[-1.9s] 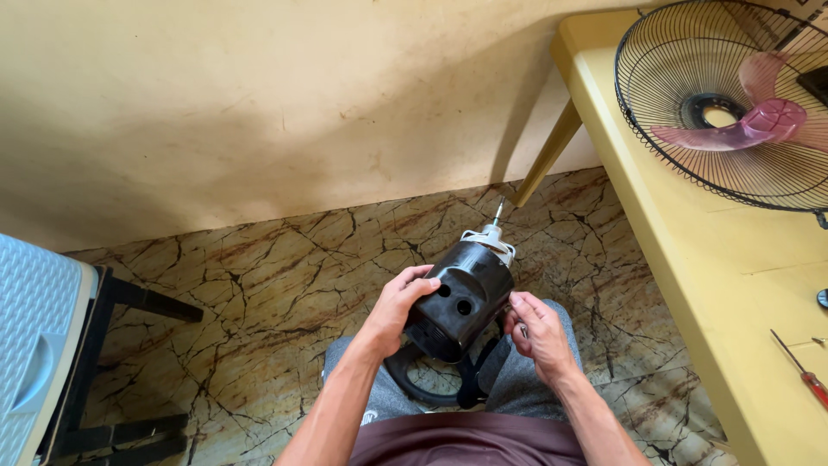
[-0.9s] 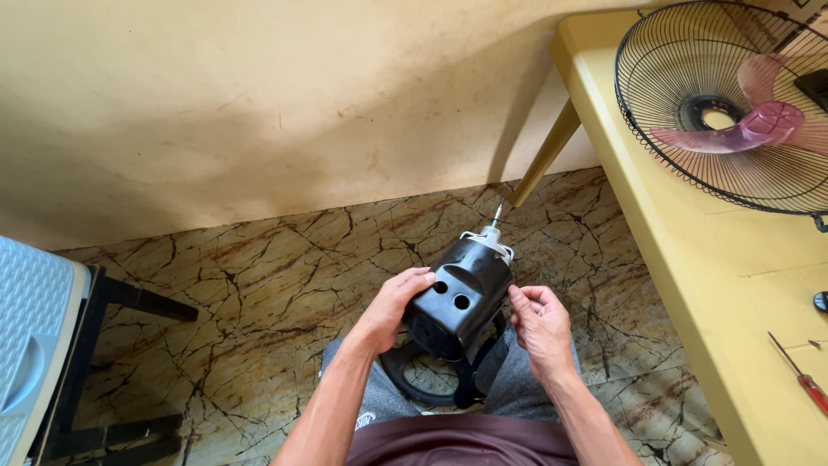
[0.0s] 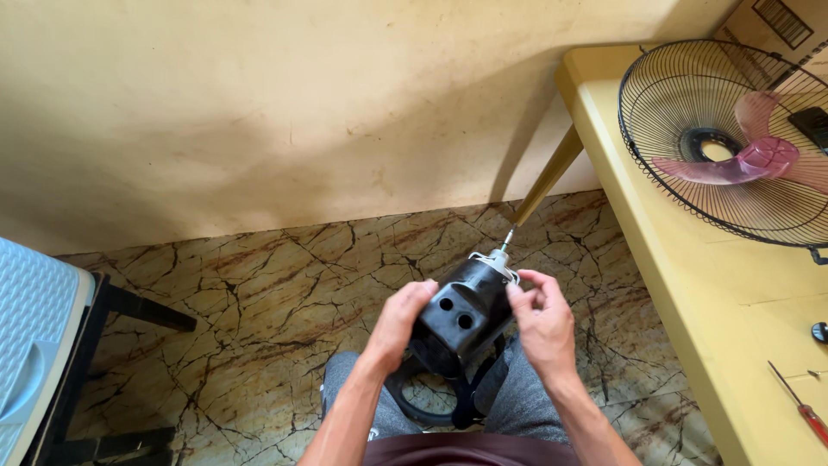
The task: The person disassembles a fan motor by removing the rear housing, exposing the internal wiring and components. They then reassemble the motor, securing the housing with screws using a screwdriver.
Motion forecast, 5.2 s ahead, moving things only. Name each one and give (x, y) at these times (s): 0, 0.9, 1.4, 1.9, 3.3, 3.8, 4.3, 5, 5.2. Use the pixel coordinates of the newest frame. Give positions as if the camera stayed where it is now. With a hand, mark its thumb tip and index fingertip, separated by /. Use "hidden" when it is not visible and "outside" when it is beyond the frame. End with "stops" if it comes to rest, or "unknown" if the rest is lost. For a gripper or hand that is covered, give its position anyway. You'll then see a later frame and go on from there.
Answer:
black fan motor on its pedestal stand: (463, 313) (466, 313) (470, 314) (464, 309) (453, 310) (480, 314) (490, 314) (496, 313) (488, 309)
left hand: (430, 285)/(441, 291) (442, 300)/(447, 287) (450, 295)/(455, 285) (441, 292)/(444, 281) (412, 283)/(427, 299) (440, 313)/(450, 303) (463, 319)/(467, 310) (474, 324)/(467, 307) (467, 317)/(463, 294)
right hand: (511, 288)/(518, 272) (510, 276)/(509, 274) (500, 268)/(506, 271) (506, 270)/(507, 274) (462, 295)/(454, 283) (531, 276)/(530, 264) (536, 270)/(520, 271) (518, 259)/(498, 265) (516, 261)/(497, 264)

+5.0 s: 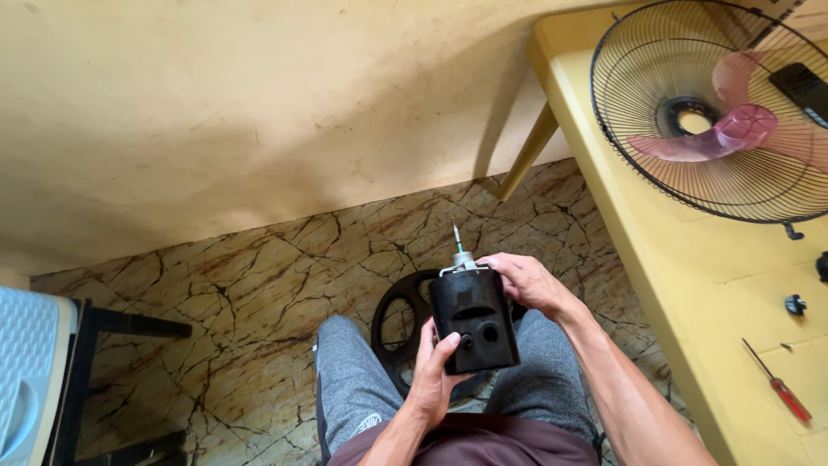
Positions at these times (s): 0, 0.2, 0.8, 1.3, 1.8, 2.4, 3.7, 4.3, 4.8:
black fan motor on its pedestal stand: (474, 318) (466, 315) (460, 319) (456, 310) (465, 309) (461, 302) (464, 249) (451, 221) (445, 210)
left hand: (451, 336)/(446, 313) (444, 329)/(440, 301) (435, 328)/(431, 300) (435, 322)/(431, 298) (450, 323)/(436, 296) (448, 317)/(433, 297) (462, 260)/(455, 254) (441, 207)/(428, 203) (436, 197)/(427, 191)
right hand: (491, 261)/(474, 267) (490, 263)/(472, 266) (500, 290)/(502, 288) (465, 346)/(467, 336) (482, 341)/(484, 329) (483, 335)/(488, 326) (484, 260)/(487, 251) (485, 251)/(483, 260) (467, 235)/(468, 267)

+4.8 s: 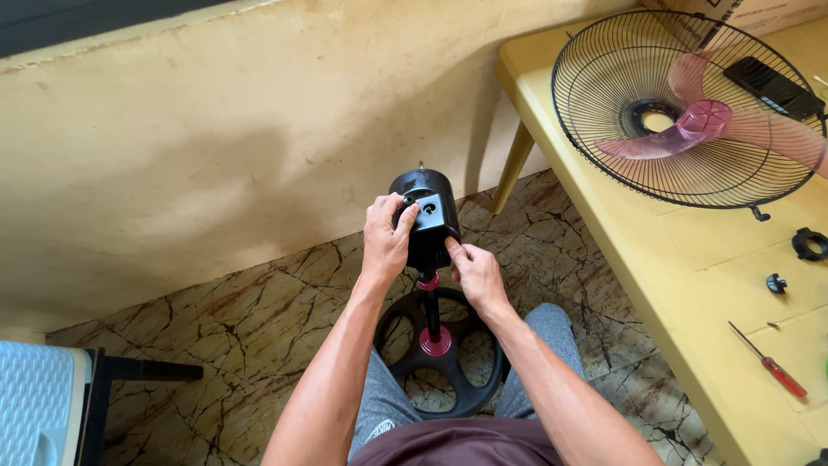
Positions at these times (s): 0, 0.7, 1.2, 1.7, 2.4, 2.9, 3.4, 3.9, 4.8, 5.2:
black fan motor on its pedestal stand: (426, 219) (425, 220) (426, 223) (418, 232) (427, 233) (435, 245) (402, 191) (346, 212) (322, 299) (337, 307)
left hand: (414, 207)/(407, 203) (410, 229)/(384, 196) (430, 276)/(409, 243) (415, 245)/(424, 238) (432, 264)/(391, 212) (438, 267)/(394, 216) (406, 217)/(366, 177) (359, 271)/(357, 262) (318, 330)/(332, 317) (326, 332)/(319, 326)
right hand: (449, 241)/(455, 272) (453, 242)/(451, 270) (461, 244)/(457, 272) (450, 258)/(445, 262) (450, 281)/(451, 269) (420, 289)/(417, 274) (415, 246)/(416, 236) (399, 234)/(403, 217) (426, 339)/(424, 328) (451, 360)/(447, 346)

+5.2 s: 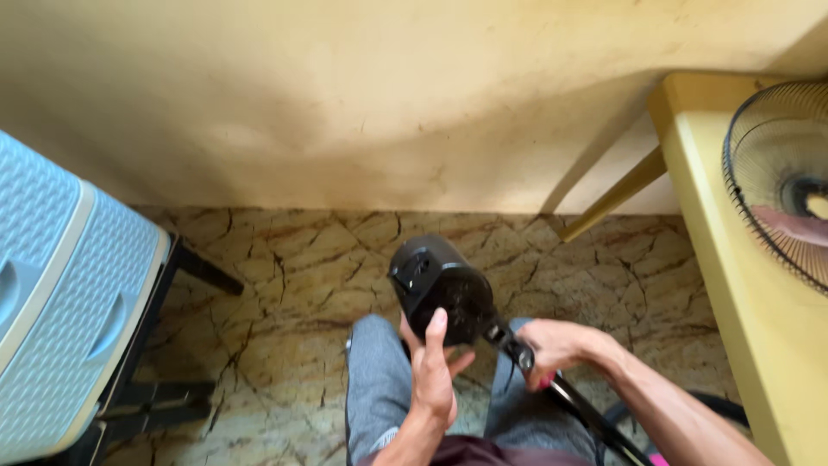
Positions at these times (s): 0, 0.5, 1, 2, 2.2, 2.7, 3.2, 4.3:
black fan motor on its pedestal stand: (440, 290) (462, 331) (473, 337) (465, 367) (472, 360) (487, 352) stops
left hand: (437, 314)/(416, 302) (472, 360)/(410, 315) (482, 361)/(426, 324) (467, 386)/(409, 347) (475, 385)/(415, 342) (491, 373)/(439, 327) (489, 390)/(442, 329) (491, 389)/(440, 330)
right hand: (535, 387)/(533, 371) (565, 435)/(555, 413) (564, 438)/(556, 413) (549, 465)/(537, 419) (546, 449)/(535, 394) (544, 399)/(557, 397) (547, 388)/(566, 399) (566, 364)/(560, 374)

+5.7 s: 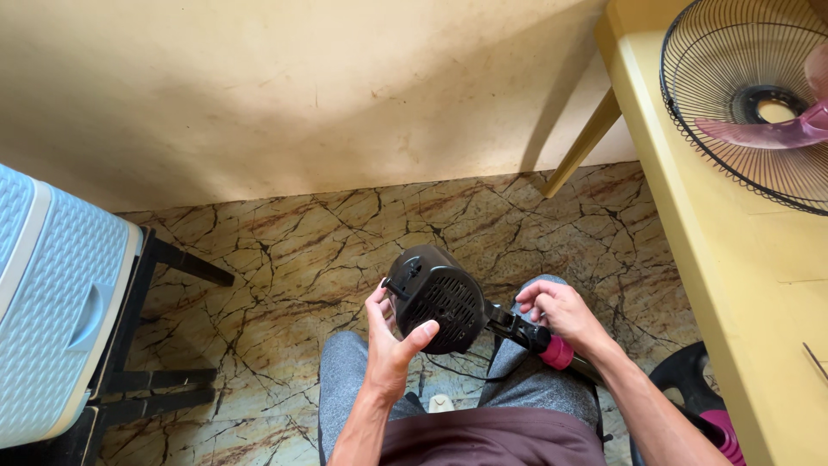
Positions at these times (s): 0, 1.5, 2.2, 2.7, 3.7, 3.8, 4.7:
small silver screw: hidden hidden hidden (484, 297) hidden hidden (453, 309)
right hand: (537, 300)/(520, 302) (538, 309)/(526, 298) (545, 286)/(540, 278) (496, 304)/(499, 291) (440, 324)/(448, 314) (443, 326)/(448, 315) (524, 303)/(512, 288)

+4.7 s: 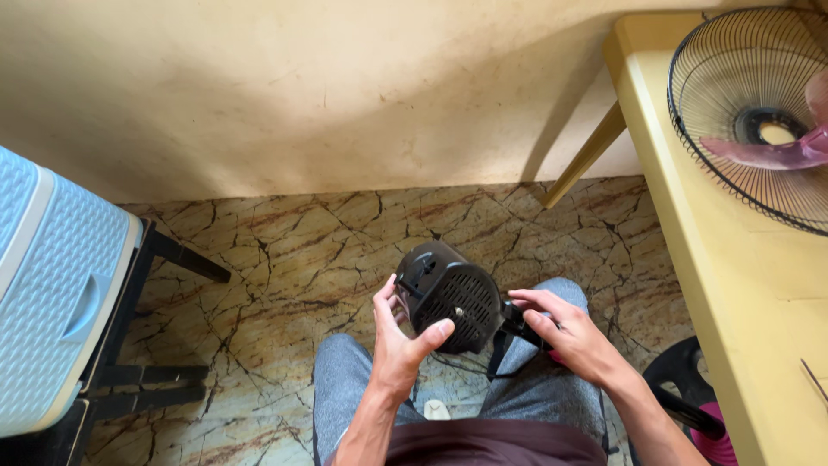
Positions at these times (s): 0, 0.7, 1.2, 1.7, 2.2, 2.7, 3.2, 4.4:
right hand: (529, 309)/(516, 295) (456, 323)/(463, 312) (458, 325)/(468, 312) (465, 331)/(463, 308) (463, 339)/(472, 332) (467, 330)/(465, 312) (459, 324)/(467, 314) (466, 327)/(469, 309)

